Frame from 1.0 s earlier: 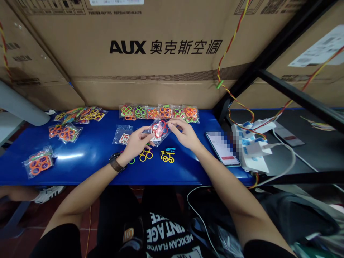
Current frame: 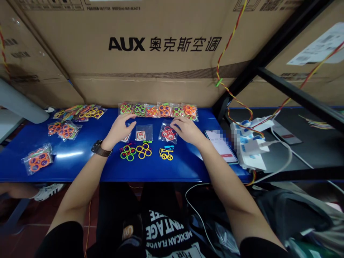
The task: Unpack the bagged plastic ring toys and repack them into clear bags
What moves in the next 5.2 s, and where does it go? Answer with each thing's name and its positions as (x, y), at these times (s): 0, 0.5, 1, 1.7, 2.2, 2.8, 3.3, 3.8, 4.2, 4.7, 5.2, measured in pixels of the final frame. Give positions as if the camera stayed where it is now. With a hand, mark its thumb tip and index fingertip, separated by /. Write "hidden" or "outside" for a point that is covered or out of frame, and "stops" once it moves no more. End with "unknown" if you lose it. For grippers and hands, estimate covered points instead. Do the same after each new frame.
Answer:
clear plastic bag with card: (144, 133) (144, 133) (144, 133) (146, 132) (147, 133) (149, 128) (141, 133) (144, 135) stops
yellow plastic ring piece: (144, 150) (144, 150) (144, 150) (145, 153) (147, 155) (151, 153) (137, 131) (149, 121) (148, 123) (146, 127) (145, 129)
left hand: (135, 122)/(137, 116) (137, 126)/(138, 127) (137, 125)/(140, 126) (139, 124)/(143, 124) (139, 125)/(143, 125) (142, 123)/(141, 123) (141, 121)/(143, 123) (143, 122)/(147, 125) (140, 124)/(146, 125) (140, 124)/(148, 124) (143, 122)/(148, 124)
right hand: (171, 126)/(170, 126) (148, 156)/(147, 150) (148, 153)/(150, 152) (150, 150)/(151, 151) (151, 152)/(153, 151) (159, 152)/(162, 148) (146, 130)/(144, 129) (158, 122)/(157, 121) (157, 123)/(156, 123) (153, 124)/(153, 125) (150, 126)/(151, 127)

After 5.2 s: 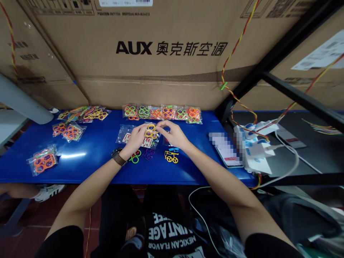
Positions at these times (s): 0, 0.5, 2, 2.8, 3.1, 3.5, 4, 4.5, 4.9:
yellow plastic ring piece: (152, 131) (157, 128) (151, 137) (153, 140) stops
left hand: (148, 124)/(154, 126) (155, 135)/(155, 128) (148, 134)/(145, 129) (153, 157)/(160, 147) (159, 157)/(163, 149) (150, 131)/(151, 127) (125, 124)/(126, 118) (126, 131)/(126, 129) (125, 119)/(126, 120)
right hand: (156, 128)/(156, 129) (162, 125)/(161, 127) (165, 140)/(169, 140) (168, 157)/(172, 150) (170, 157)/(174, 151) (163, 154)/(168, 152) (136, 159)/(140, 152) (138, 159)/(142, 155) (136, 150)/(142, 147)

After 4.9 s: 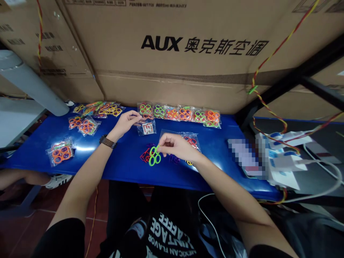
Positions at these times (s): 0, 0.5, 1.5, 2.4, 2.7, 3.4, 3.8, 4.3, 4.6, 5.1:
clear plastic bag with card: (146, 127) (152, 130) (154, 132) (155, 138) (154, 139) (155, 140) (167, 126) (164, 129) (164, 129) (152, 130)
green plastic ring piece: (155, 156) (169, 134) (164, 136) (160, 125) (159, 127) (157, 132) (169, 119) (165, 127) (163, 129) (150, 131)
left hand: (141, 116)/(142, 118) (148, 118)/(150, 119) (151, 121)/(155, 121) (151, 125)/(160, 129) unknown
right hand: (155, 150)/(160, 147) (167, 129)/(161, 125) (167, 133)/(163, 133) (168, 127)/(166, 127) (167, 129)/(165, 130) (163, 130)/(161, 132) (175, 119)/(170, 121) (170, 125)/(166, 128) (168, 127)/(168, 127) (178, 119)/(174, 121)

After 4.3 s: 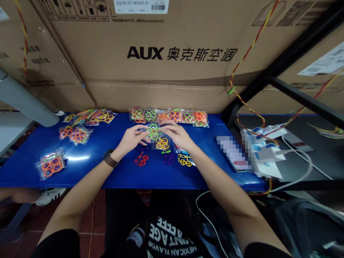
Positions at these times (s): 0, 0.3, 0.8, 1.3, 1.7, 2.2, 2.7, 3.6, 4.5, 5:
clear plastic bag with card: (182, 143) (182, 143) (182, 143) (182, 143) (182, 143) (182, 143) (187, 116) (162, 135) (167, 138) (167, 139)
red plastic ring piece: (180, 145) (180, 145) (180, 145) (180, 145) (180, 145) (180, 145) (182, 116) (160, 137) (163, 142) (163, 143)
clear plastic bag with card: (152, 133) (153, 133) (143, 135) (151, 135) stops
green plastic ring piece: (154, 131) (152, 133) (141, 136) (146, 138) stops
yellow plastic bicycle piece: (185, 161) (185, 161) (185, 161) (185, 161) (185, 161) (187, 163) (204, 141) (171, 132) (170, 130) (166, 133)
left hand: (151, 133)/(149, 129) (149, 131)/(145, 131) (138, 134)/(136, 122) (149, 140)/(149, 134) (152, 145)/(152, 140) (179, 137)/(177, 133) (179, 115)/(179, 116) (160, 123)/(160, 124) (163, 128)/(166, 130) (163, 126)/(167, 130)
right hand: (161, 129)/(157, 132) (159, 131)/(160, 131) (167, 123)/(164, 125) (186, 153)/(184, 153) (189, 158)/(189, 158) (192, 162)/(191, 162) (210, 137)/(210, 138) (178, 134)/(176, 133) (178, 131)/(174, 129) (174, 135)/(171, 133)

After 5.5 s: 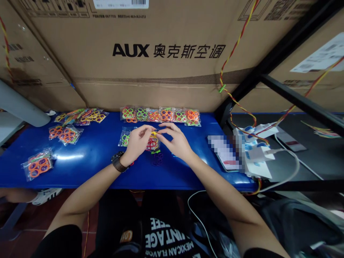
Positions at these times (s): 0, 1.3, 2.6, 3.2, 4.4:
clear plastic bag with card: (153, 140) (160, 131) (158, 130) (160, 127) (160, 130)
red plastic ring piece: (153, 143) (157, 134) (155, 133) (157, 129) (158, 131)
yellow plastic bicycle piece: (154, 134) (164, 123) (162, 128) (163, 125) (161, 130)
right hand: (158, 135)/(156, 135) (169, 123)/(168, 126) (167, 128)/(167, 130) (169, 126)/(167, 126) (166, 129)/(166, 129)

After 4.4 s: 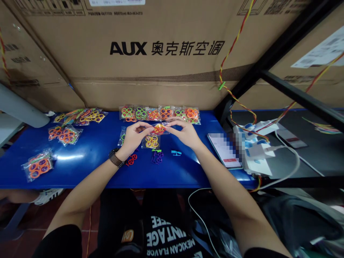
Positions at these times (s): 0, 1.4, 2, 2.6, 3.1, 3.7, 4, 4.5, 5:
clear plastic bag with card: (159, 129) (179, 139) stops
red plastic ring piece: (157, 130) (180, 142) stops
clear plastic bag with card: (152, 141) (152, 141) (152, 141) (146, 134) (152, 140) (149, 140) (150, 139) (153, 140) (153, 139)
yellow plastic ring piece: (152, 142) (152, 142) (152, 142) (146, 136) (152, 143) (150, 144) (150, 142) stops
yellow plastic bicycle piece: (160, 129) (180, 141) stops
purple plastic bicycle piece: (157, 157) (157, 157) (157, 157) (156, 166) (155, 130) stops
left hand: (154, 129)/(151, 128) (143, 132)/(147, 126) (146, 130)/(147, 131) (148, 123)/(146, 126) (152, 129)/(157, 129) (151, 129)/(158, 128) stops
right hand: (165, 128)/(165, 128) (180, 135)/(179, 125) (157, 160)/(163, 153) (157, 162)/(157, 161) (163, 132)/(163, 130) (160, 132)/(163, 132) (160, 132)/(163, 131) (161, 131)/(162, 129) (159, 133)/(158, 131)

